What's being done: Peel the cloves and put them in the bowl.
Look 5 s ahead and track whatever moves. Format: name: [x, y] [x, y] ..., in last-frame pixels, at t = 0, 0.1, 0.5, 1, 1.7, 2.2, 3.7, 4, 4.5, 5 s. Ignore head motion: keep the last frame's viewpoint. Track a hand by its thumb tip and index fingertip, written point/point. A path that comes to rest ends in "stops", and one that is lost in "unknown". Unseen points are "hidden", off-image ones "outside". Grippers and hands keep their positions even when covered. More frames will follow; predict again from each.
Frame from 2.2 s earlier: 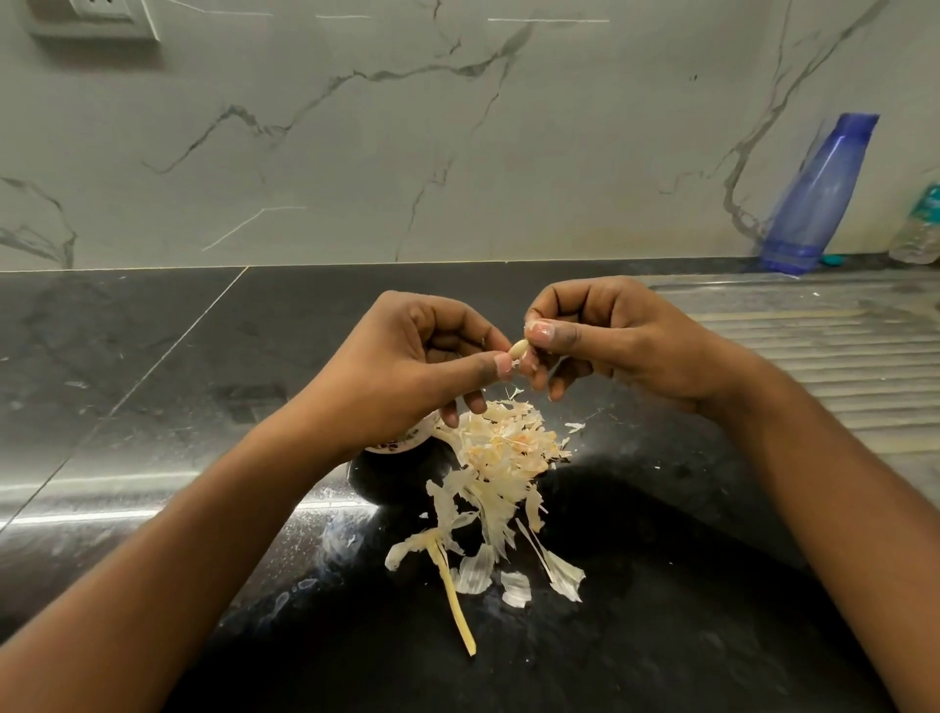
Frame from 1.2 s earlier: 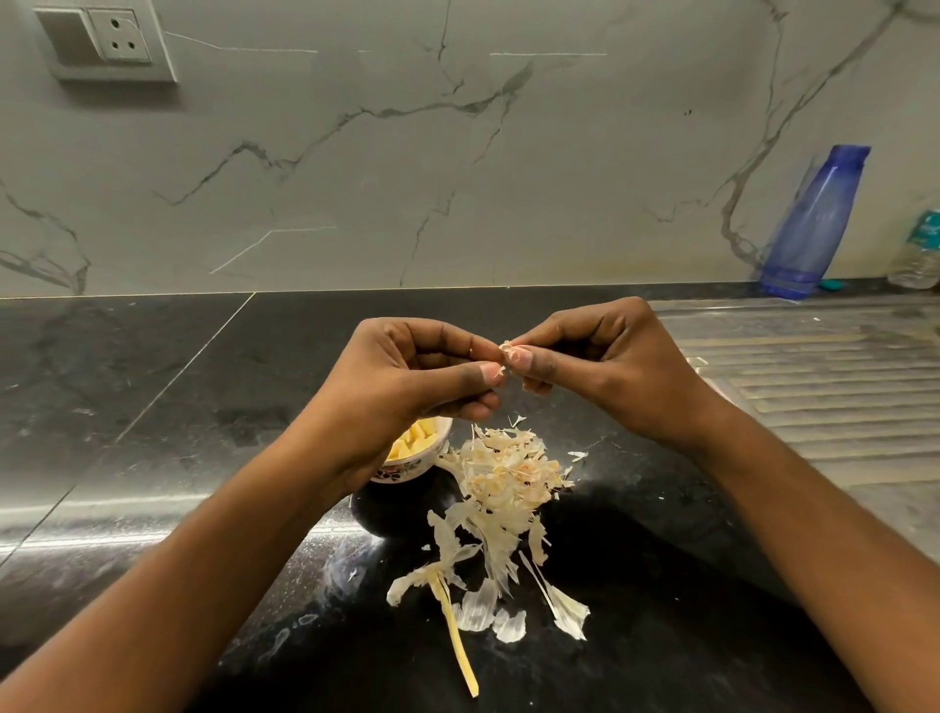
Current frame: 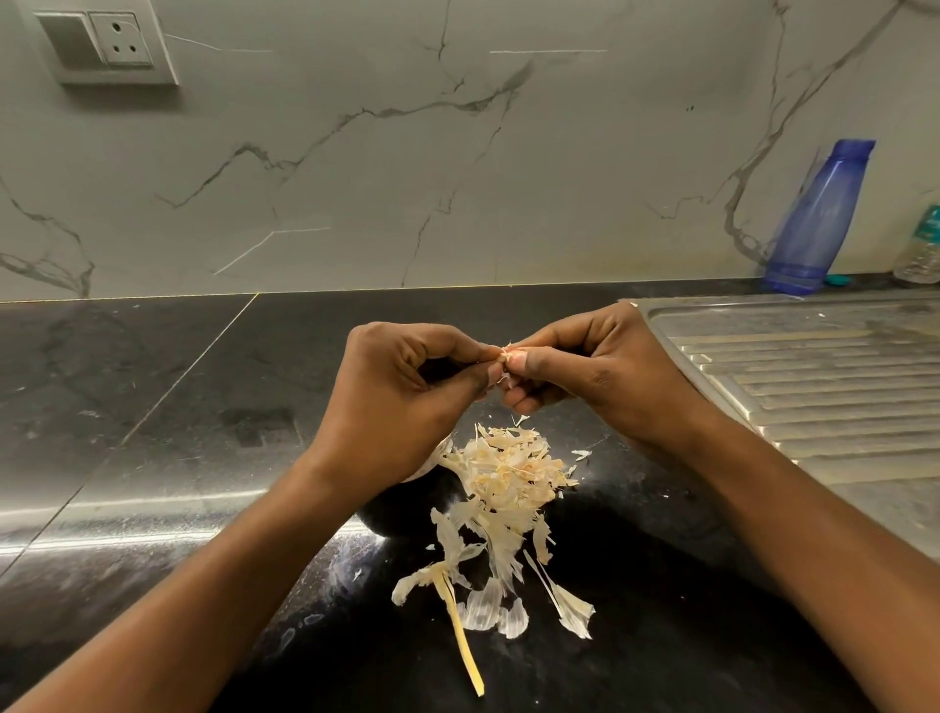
small garlic clove: [505, 359] [504, 357] [513, 349] [506, 346] [509, 350] [508, 351] [494, 339] [508, 362] [513, 384] [503, 391]
left hand: [492, 370]/[499, 350] [492, 369]/[499, 350] [500, 369]/[508, 344] [492, 363]/[500, 331] [500, 371]/[509, 347] [500, 374]/[504, 347] [477, 359]/[493, 342] [494, 381]/[503, 380] [494, 397]/[503, 405] [482, 392]/[484, 401]
right hand: [521, 359]/[507, 360] [521, 355]/[508, 360] [522, 346]/[512, 351] [528, 347]/[511, 347] [523, 348]/[517, 350] [519, 351]/[512, 353] [531, 352]/[525, 344] [555, 343]/[524, 347] [536, 376]/[516, 366] [526, 386]/[514, 377]

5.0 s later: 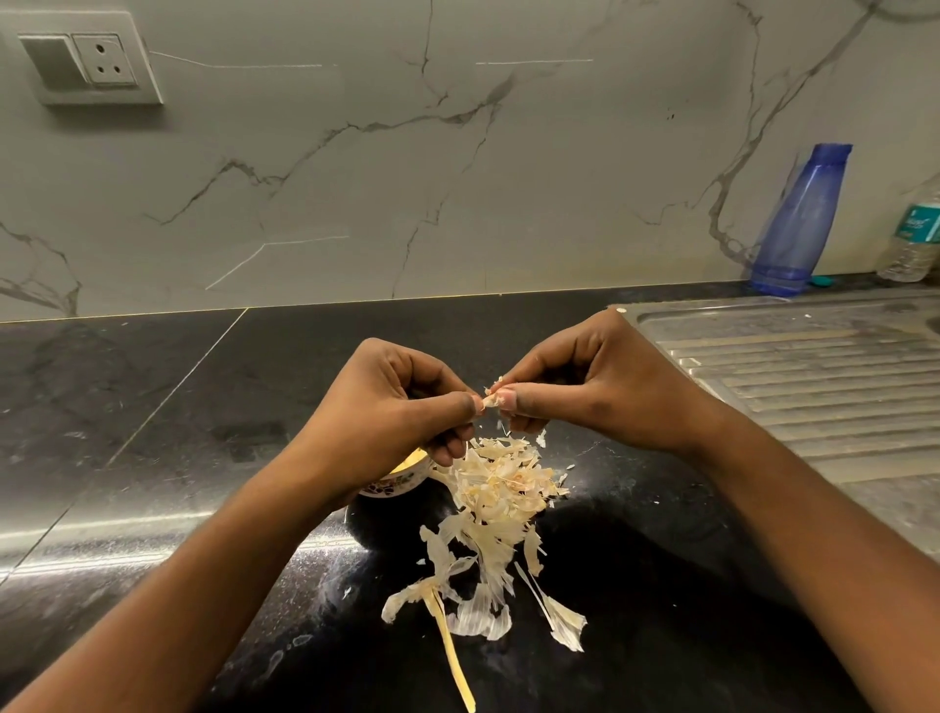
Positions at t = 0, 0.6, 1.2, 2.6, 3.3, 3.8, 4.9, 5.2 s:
small garlic clove: [491, 401] [489, 368] [485, 378] [491, 365] [478, 350] [487, 374] [495, 354] [488, 360]
left hand: [469, 404]/[472, 413] [469, 376]/[477, 369] [463, 375]/[476, 377] [483, 383]/[488, 356] [472, 369]/[479, 356] [489, 387]/[484, 371] [473, 361]/[482, 358] [473, 368]/[486, 363]
right hand: [512, 396]/[501, 387] [515, 369]/[500, 363] [504, 379]/[488, 374] [509, 366]/[501, 365] [518, 366]/[512, 373] [514, 372]/[503, 373] [511, 348]/[503, 354] [499, 355]/[496, 362]

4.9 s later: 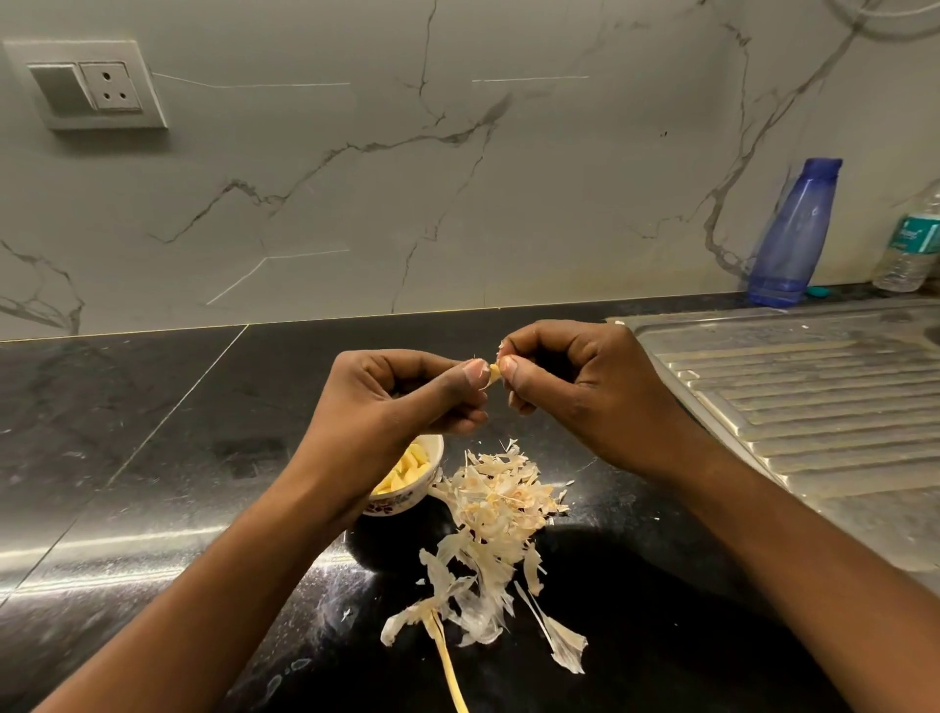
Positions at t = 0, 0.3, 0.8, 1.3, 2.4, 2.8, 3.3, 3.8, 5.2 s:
small garlic clove: [492, 372] [486, 378] [477, 376] [481, 390] [487, 385] [477, 383] [470, 393] [476, 384] [481, 401]
left hand: [470, 381]/[480, 376] [470, 387]/[483, 381] [457, 389]/[467, 361] [461, 398]/[467, 366] [472, 402]/[473, 378] [461, 394]/[469, 368] [457, 391]/[463, 370] [458, 394]/[462, 375] [463, 399]/[478, 394]
right hand: [508, 366]/[500, 371] [497, 372]/[494, 379] [507, 364]/[505, 369] [498, 406]/[487, 364] [508, 382]/[498, 380] [499, 380]/[485, 384] [490, 391]/[482, 390] [501, 384]/[491, 384] [501, 398]/[499, 401]

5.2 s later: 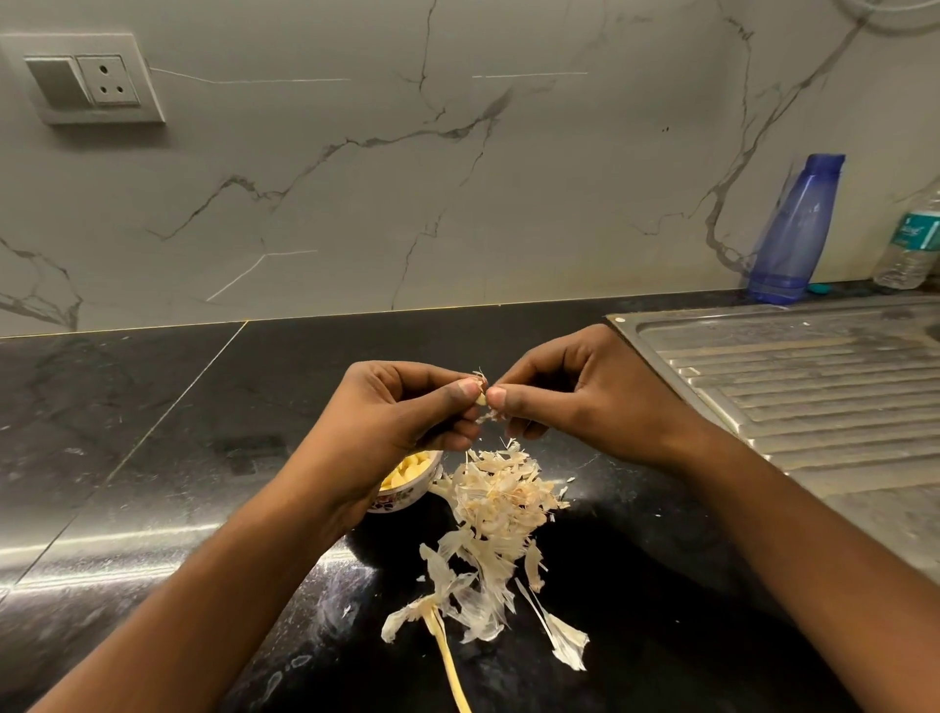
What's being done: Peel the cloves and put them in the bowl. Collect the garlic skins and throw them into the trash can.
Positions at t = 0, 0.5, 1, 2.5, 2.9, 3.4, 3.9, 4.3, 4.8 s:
left hand: [464, 395]/[478, 390] [465, 396]/[480, 394] [467, 394]/[476, 379] [401, 411]/[399, 419] [432, 394]/[428, 395] [390, 570]/[401, 560] [368, 515]/[376, 494] [368, 497]/[372, 495] [353, 517]/[356, 495]
right hand: [502, 394]/[500, 397] [491, 400]/[491, 403] [492, 386]/[487, 388] [511, 427]/[479, 407] [503, 420]/[483, 411] [538, 518]/[513, 508] [490, 453]/[478, 442] [456, 456]/[446, 452] [470, 423]/[427, 424]

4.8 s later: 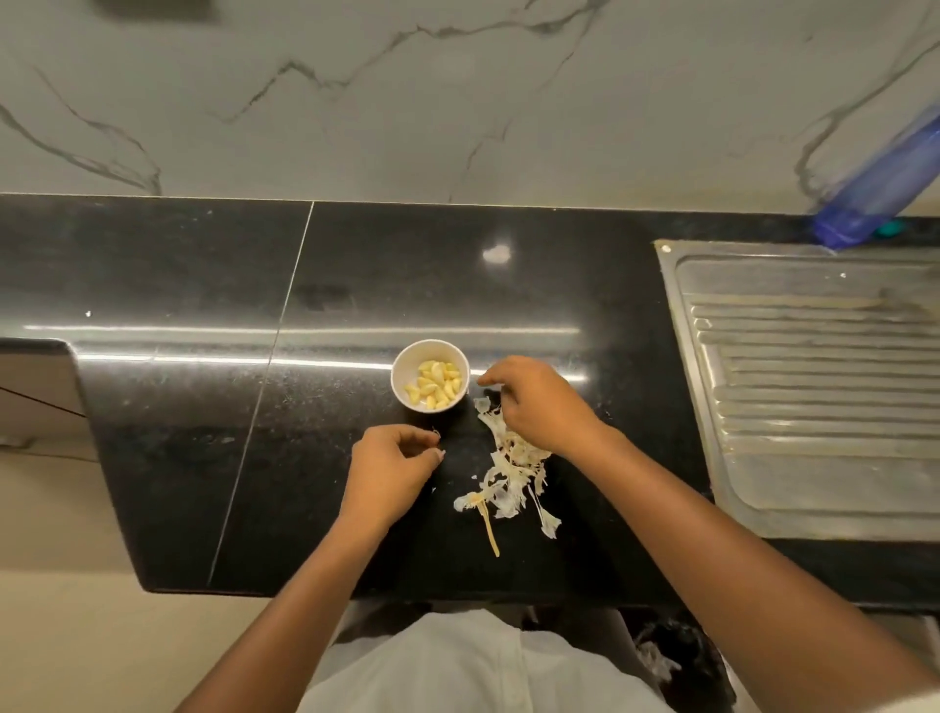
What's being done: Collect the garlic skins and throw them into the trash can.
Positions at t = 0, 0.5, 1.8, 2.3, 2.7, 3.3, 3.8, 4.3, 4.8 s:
pile of papery garlic skins: [513, 463] [525, 474] [529, 459] [682, 483] [846, 654] [722, 697] [662, 671] [668, 674] [652, 663]
left hand: [438, 451]/[438, 432] [511, 528]/[466, 444] [531, 474]/[535, 461] [697, 501]/[715, 504] [887, 663]/[885, 665] [764, 712]/outside [681, 677]/[682, 667] [694, 672]/[690, 675] [685, 667]/[683, 671]
right hand: [514, 391]/[483, 380] [530, 427]/[494, 400] [561, 469]/[536, 448] [719, 506]/[710, 474] [904, 694]/[913, 664] outside [694, 696]/[695, 690] [697, 692]/[701, 696] [696, 694]/[688, 690]

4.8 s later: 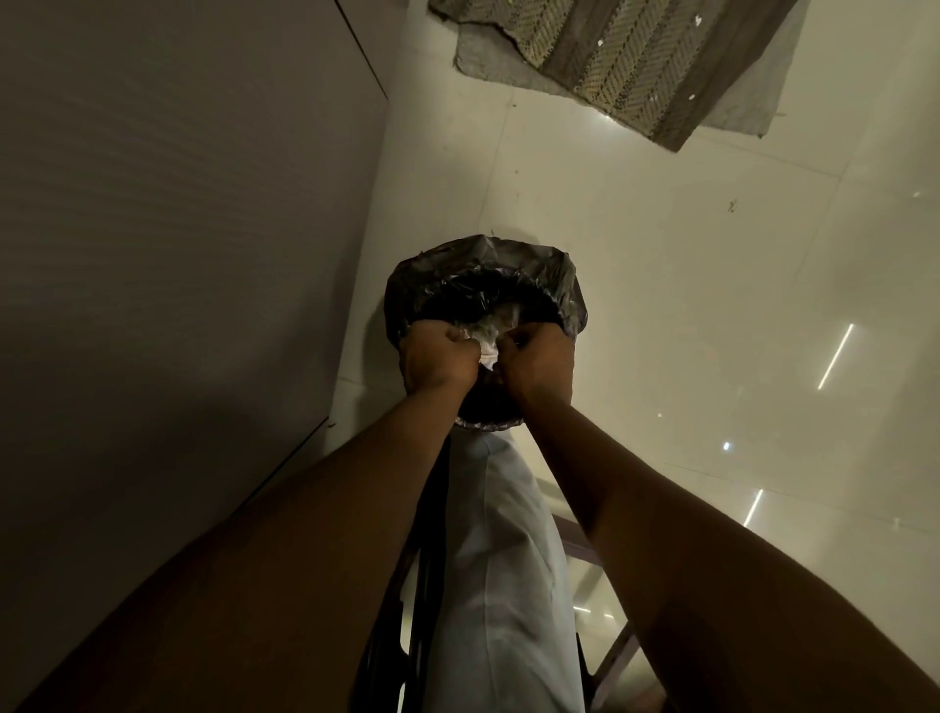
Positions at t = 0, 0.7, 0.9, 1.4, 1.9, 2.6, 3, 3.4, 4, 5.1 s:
left hand: [466, 349]/[470, 354] [466, 361]/[474, 339] [380, 440]/[415, 389] unknown
right hand: [508, 342]/[500, 351] [528, 367]/[512, 344] [479, 418]/[444, 373] unknown

